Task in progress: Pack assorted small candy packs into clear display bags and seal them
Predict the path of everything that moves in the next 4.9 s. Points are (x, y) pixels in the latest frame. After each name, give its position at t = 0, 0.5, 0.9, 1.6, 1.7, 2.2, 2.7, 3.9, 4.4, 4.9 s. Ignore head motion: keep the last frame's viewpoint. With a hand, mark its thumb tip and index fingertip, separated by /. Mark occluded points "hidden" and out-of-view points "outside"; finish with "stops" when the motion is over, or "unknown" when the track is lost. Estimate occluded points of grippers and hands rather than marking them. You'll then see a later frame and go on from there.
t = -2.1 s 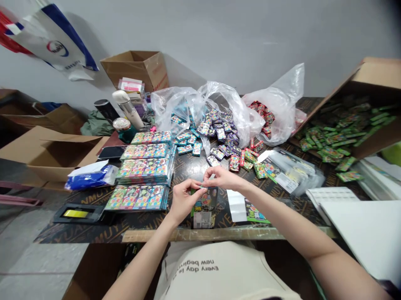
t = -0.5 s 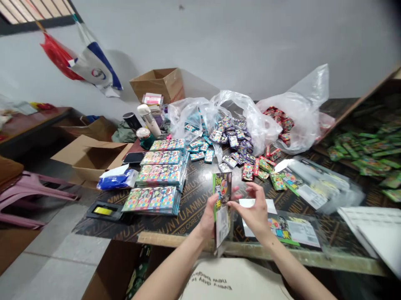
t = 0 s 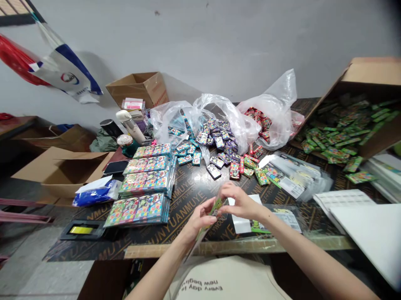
clear printed display bag: (207, 223) (202, 225) (208, 220) (214, 210) (213, 209) (217, 216) (220, 217) (200, 211) (196, 212) (200, 212)
blue candy pack: (197, 158) (197, 158) (197, 158) (197, 158) (197, 158) (197, 158) (197, 158) (194, 157) (205, 194) (229, 193)
left hand: (216, 218)/(221, 197) (207, 202)/(212, 201) (203, 199)/(201, 212) (205, 192)/(208, 187) (201, 188)/(209, 188) (212, 202)/(212, 199) (214, 206)/(217, 205) (211, 224)/(208, 197) (204, 187)/(203, 194) (218, 215)/(211, 190)
right hand: (217, 213)/(220, 207) (215, 201)/(217, 175) (214, 198)/(212, 198) (221, 187)/(218, 186) (226, 186)/(217, 188) (226, 195)/(221, 192) (228, 201)/(223, 200) (193, 166)/(190, 150) (211, 191)/(206, 187) (230, 204)/(228, 181)

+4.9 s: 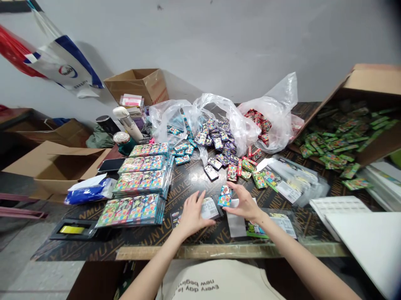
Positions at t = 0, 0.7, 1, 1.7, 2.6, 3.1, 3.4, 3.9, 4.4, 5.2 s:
blue candy pack: (225, 197) (217, 201) hidden hidden hidden hidden hidden hidden hidden hidden
purple candy pack: (211, 172) (211, 172) (210, 172) (217, 204) hidden hidden hidden hidden hidden hidden
red candy pack: (232, 172) (232, 172) (232, 172) (232, 172) (231, 174) (214, 193) (215, 200) (213, 209) (222, 208) hidden
left hand: (213, 218)/(207, 193) (205, 219)/(200, 188) (207, 225)/(206, 195) (212, 201)/(211, 199) (205, 223)/(204, 193) (213, 199)/(213, 197) (211, 198)/(207, 193) (212, 197)/(215, 203) (204, 226)/(204, 195) (209, 215)/(207, 196)
right hand: (226, 208)/(225, 185) (222, 201)/(221, 184) (210, 179)/(214, 165) (222, 214)/(217, 191) (227, 187)/(224, 171) (211, 205)/(213, 176) (216, 212)/(213, 193) (218, 224)/(217, 191) (226, 221)/(223, 195) (254, 184)/(260, 171)

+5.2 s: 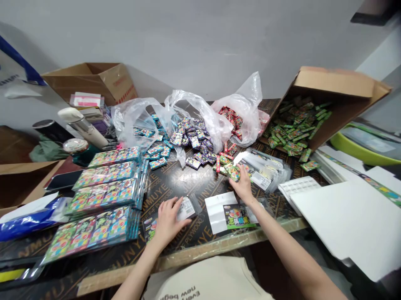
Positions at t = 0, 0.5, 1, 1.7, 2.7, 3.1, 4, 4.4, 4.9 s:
clear printed display bag: (170, 217) (167, 222) (174, 217) (189, 223) (190, 226) (193, 222) (193, 224) (191, 227) (181, 220)
green candy pack: (232, 172) (195, 211) (196, 207) hidden hidden hidden hidden hidden hidden
left hand: (189, 217)/(186, 198) (193, 207)/(194, 204) (183, 226)/(180, 193) (178, 202)/(184, 200) (189, 203)/(188, 206) (187, 202)/(196, 198) (187, 202)/(190, 205) (194, 202)/(190, 206) (178, 217)/(182, 195)
right hand: (231, 178)/(234, 165) (203, 220)/(195, 193) (201, 221)/(195, 188) (193, 190)/(198, 182) (202, 196)/(198, 199) (219, 194)/(220, 194) (202, 187)/(205, 188) (188, 200)/(195, 197) (223, 192)/(223, 190)

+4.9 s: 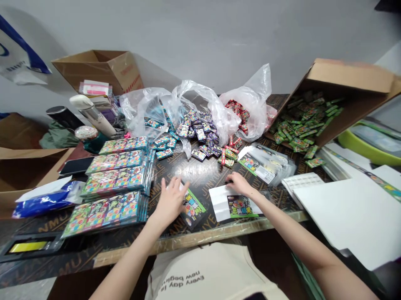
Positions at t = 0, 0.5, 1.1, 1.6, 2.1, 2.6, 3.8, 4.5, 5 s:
clear printed display bag: (188, 206) (179, 195) (198, 210) (199, 211) (199, 212) (200, 211) (111, 213) (98, 210) (98, 210)
white sticker sheet: (221, 203) (221, 203) (221, 203) (221, 203) (221, 203) (221, 203) (221, 203) (192, 195) (196, 188)
left hand: (184, 204)/(189, 184) (201, 208)/(205, 195) (195, 192)/(196, 187) (193, 192)/(192, 192) (192, 199)/(194, 199) (192, 198)/(194, 200) (127, 234)/(127, 221) (190, 192)/(193, 189) (188, 192)/(191, 187)
right hand: (228, 184)/(227, 182) (229, 186)/(227, 188) (205, 185)/(207, 170) (206, 190)/(206, 175) (209, 195)/(207, 184) (202, 182)/(206, 183) (228, 180)/(227, 173) (216, 208)/(212, 203) (213, 195)/(217, 175)

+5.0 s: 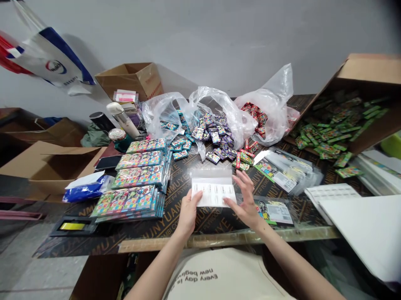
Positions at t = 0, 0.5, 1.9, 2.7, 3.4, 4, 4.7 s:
white sticker sheet: (213, 188) (214, 194) (219, 201) (223, 198) (268, 205) (264, 205) (260, 206)
clear printed display bag: (271, 211) (271, 211) (271, 211) (271, 208) (289, 181) (281, 208) (281, 208)
clear printed display bag: (276, 173) (276, 173) (276, 173) (276, 173) (277, 172) (278, 171) (287, 156)
left hand: (204, 192)/(206, 188) (204, 195)/(199, 184) (206, 189)/(204, 197) (212, 194)/(209, 196) (256, 187)/(253, 188) (249, 187)/(249, 186) (236, 180)/(231, 172)
right hand: (228, 198)/(232, 178) (229, 197)/(226, 183) (233, 189)/(234, 197) (255, 203)/(256, 188) (298, 178)/(296, 179) (273, 179)/(283, 166) (294, 155)/(292, 158)

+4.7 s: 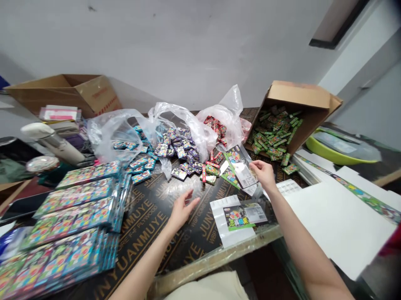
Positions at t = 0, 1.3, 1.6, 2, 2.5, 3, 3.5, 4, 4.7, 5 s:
clear printed display bag: (241, 167) (157, 260) (162, 255) (154, 234) (167, 228) (170, 248) (172, 250) (175, 249) (168, 228) (149, 241)
left hand: (199, 199)/(196, 190) (164, 235)/(171, 225) (163, 231)/(169, 226) (150, 218)/(155, 214) (161, 227)/(162, 218) (163, 221)/(166, 217) (170, 229)/(171, 225) (168, 240)/(173, 236) (168, 248)/(162, 218) (179, 244)/(171, 215)
right hand: (247, 165)/(248, 167) (168, 230)/(166, 202) (167, 225)/(167, 220) (163, 250)/(162, 238) (175, 218)/(172, 212) (177, 216)/(175, 211) (180, 222)/(175, 220) (189, 233)/(183, 225) (144, 196)/(147, 180) (130, 183)/(142, 167)

